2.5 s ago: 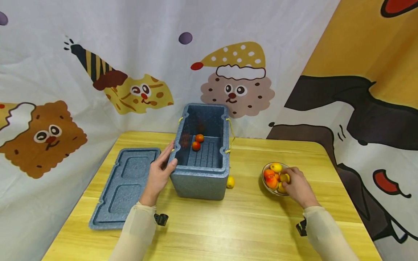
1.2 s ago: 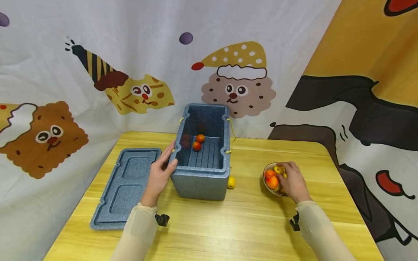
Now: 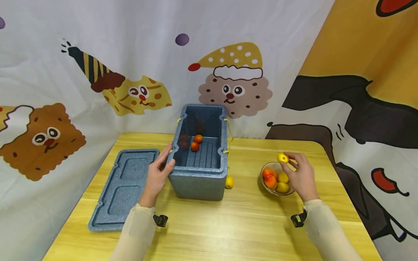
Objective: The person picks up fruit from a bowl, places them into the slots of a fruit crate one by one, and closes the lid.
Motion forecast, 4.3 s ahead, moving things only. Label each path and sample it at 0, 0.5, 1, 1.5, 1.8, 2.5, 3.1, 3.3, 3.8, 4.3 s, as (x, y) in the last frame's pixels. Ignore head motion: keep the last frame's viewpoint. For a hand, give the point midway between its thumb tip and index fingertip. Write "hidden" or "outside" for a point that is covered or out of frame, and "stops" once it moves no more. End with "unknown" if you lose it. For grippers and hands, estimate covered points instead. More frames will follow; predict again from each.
yellow lemon: (283, 158) (265, 148) (246, 138) (223, 137) (216, 142) (212, 146) (209, 147) (208, 147) (207, 158) (213, 142)
right hand: (284, 158) (266, 149) (247, 139) (223, 139) (216, 143) (211, 148) (207, 148) stops

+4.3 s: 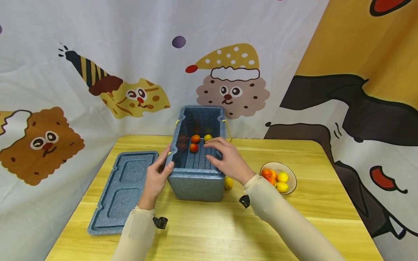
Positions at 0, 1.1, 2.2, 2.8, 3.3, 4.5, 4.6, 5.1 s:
right hand: (205, 152) (233, 142) (274, 164) (271, 174) (271, 177) (270, 184) stops

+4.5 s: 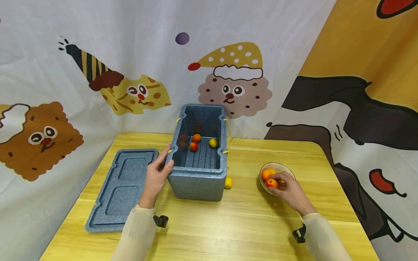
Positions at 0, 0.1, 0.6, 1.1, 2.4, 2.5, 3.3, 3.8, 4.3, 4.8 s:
red-orange peach: (272, 183) (272, 184) (272, 182) (273, 163) (205, 143) (204, 145) (203, 150) (191, 159) stops
right hand: (270, 184) (271, 184) (270, 182) (272, 163) (202, 144) (200, 146) (200, 150) (200, 150) (202, 148) (225, 139)

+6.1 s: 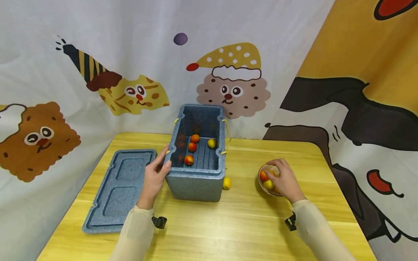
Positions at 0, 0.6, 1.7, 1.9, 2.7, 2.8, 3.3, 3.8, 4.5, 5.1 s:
red-orange peach: (264, 175) (265, 175) (266, 176) (265, 176) (268, 162) (267, 156) (250, 139) (225, 137) (204, 148) (203, 150)
right hand: (267, 168) (266, 176) (265, 177) (265, 177) (268, 163) (267, 157) (251, 139) (223, 138) (202, 149) (200, 153)

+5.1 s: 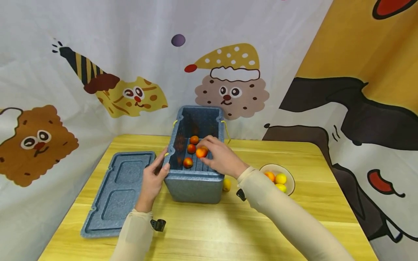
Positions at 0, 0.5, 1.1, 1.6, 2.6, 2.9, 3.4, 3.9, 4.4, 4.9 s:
red-orange peach: (202, 152) (202, 155) (207, 139) stops
right hand: (199, 155) (198, 156) (198, 157) (212, 145) (249, 148) (255, 152) (262, 165) (265, 176) stops

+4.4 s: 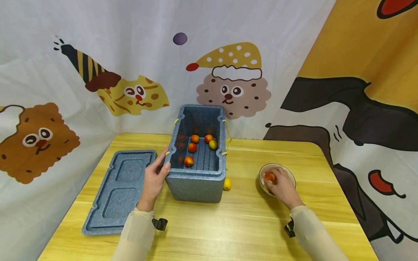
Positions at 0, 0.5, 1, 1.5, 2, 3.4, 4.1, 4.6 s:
small orange mango: (269, 177) (268, 177) (267, 176) (268, 174) (268, 159) (219, 140) (202, 146) (201, 147)
right hand: (267, 178) (266, 178) (266, 176) (267, 174) (267, 159) (216, 140) (198, 147) (198, 148)

